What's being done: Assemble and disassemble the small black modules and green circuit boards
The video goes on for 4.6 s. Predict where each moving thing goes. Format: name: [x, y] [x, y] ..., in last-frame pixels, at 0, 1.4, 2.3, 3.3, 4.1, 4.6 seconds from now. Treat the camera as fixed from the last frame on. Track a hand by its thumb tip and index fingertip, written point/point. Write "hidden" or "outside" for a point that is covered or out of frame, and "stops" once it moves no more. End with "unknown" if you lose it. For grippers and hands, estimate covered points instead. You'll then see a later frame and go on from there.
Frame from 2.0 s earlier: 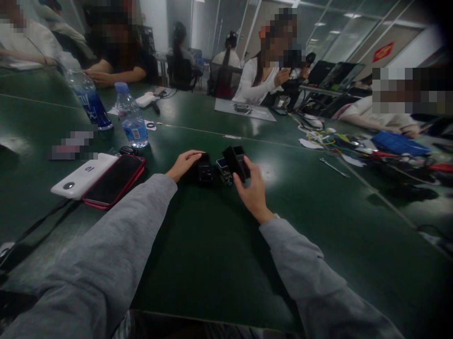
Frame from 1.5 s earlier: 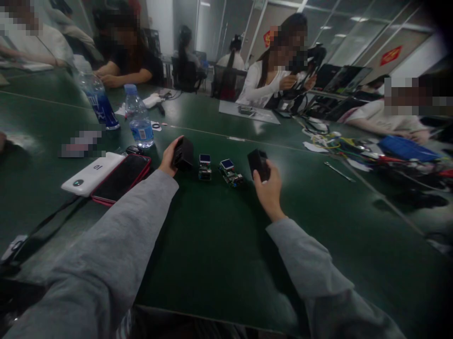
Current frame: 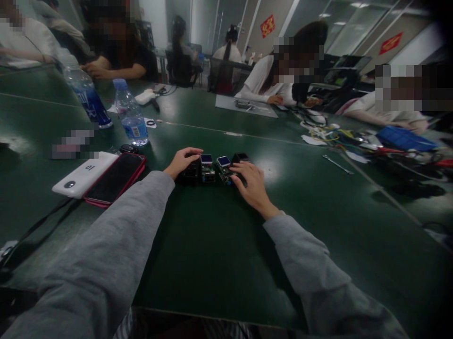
black plastic module case: [190, 169] [192, 165] [185, 158] [196, 160] [195, 160] [191, 157]
black plastic module case: [241, 163] [249, 167] [250, 168] [247, 167] [249, 168] [258, 169]
left hand: [199, 156]/[202, 152] [186, 156]/[195, 150] [186, 151]/[186, 143] [191, 154]/[192, 145] [193, 155]/[194, 149] [220, 185]/[229, 175]
right hand: [235, 175]/[232, 167] [265, 163]/[258, 169] [259, 165]/[258, 163] [246, 169]/[252, 158] [246, 171]/[247, 158] [231, 181]/[226, 163]

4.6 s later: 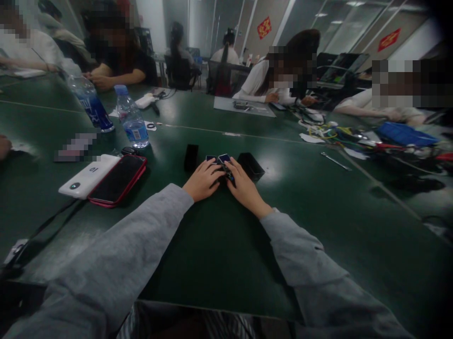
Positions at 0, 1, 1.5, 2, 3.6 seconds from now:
left hand: [219, 184]/[227, 174] [209, 164]/[212, 160] [212, 169]/[214, 155] [209, 165]/[205, 157] [195, 155]/[196, 156]
right hand: [229, 180]/[224, 162] [235, 171]/[236, 162] [229, 177]/[230, 162] [234, 172]/[233, 159] [312, 191]/[328, 178]

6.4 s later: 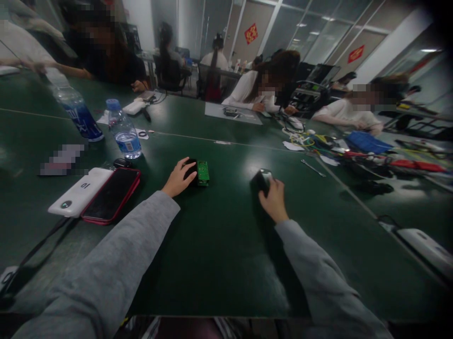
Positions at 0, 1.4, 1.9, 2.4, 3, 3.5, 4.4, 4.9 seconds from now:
black plastic module case: [190, 171] [190, 172] [191, 170] [188, 172] [190, 182] [183, 200] [300, 221] [369, 233]
black plastic module case: [261, 184] [217, 170] stops
green circuit board with small screen: [203, 172] [203, 172] [203, 172] [203, 172] [209, 183] [214, 187] stops
green circuit board with small screen: [264, 178] [217, 167] stops
left hand: [195, 174]/[196, 164] [195, 173]/[194, 166] [195, 173]/[195, 166] [188, 171]/[192, 164] stops

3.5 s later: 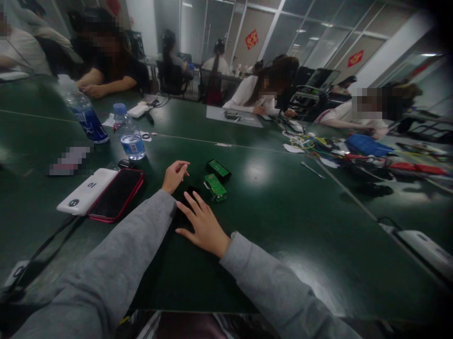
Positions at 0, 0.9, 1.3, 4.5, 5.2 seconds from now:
black plastic module case: [185, 200] [297, 220] [364, 232] [356, 220] [297, 183]

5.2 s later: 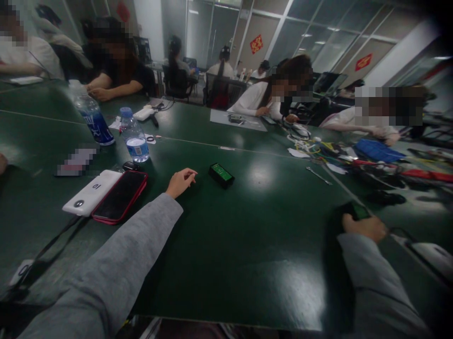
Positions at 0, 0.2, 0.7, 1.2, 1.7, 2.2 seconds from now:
black plastic module case: [302, 188] [293, 183] [200, 185] [196, 186] [195, 186] [192, 181]
black plastic module case: [222, 175] [222, 175] [211, 179] [206, 182] [206, 182] [207, 175]
green circuit board with small screen: hidden [295, 180] [200, 182] [195, 184] [195, 183] [193, 177]
green circuit board with small screen: [222, 172] [222, 172] [210, 177] [206, 180] [205, 180] [207, 173]
left hand: [195, 175]/[196, 174] [195, 174]/[197, 173] [197, 173]/[198, 166] [196, 173]/[198, 168] [196, 174]/[197, 169] [192, 166]/[194, 164]

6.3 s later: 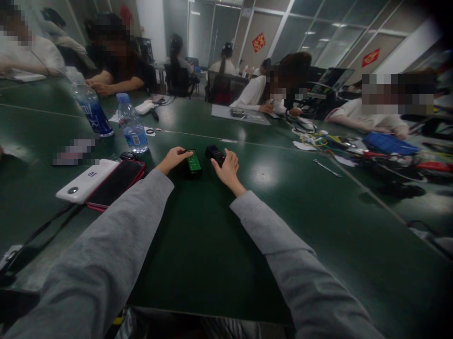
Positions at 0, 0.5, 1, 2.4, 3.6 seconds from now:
black plastic module case: [194, 167] [187, 167] [200, 163] [194, 162] [194, 155]
left hand: [193, 154]/[188, 154] [190, 150]/[184, 153] [192, 156]/[191, 151] [193, 153]/[191, 148] [172, 139]/[186, 144]
right hand: [215, 159]/[226, 148] [188, 177]/[188, 160] [199, 164]/[203, 157] [191, 172]/[197, 156] [198, 164]/[202, 146]

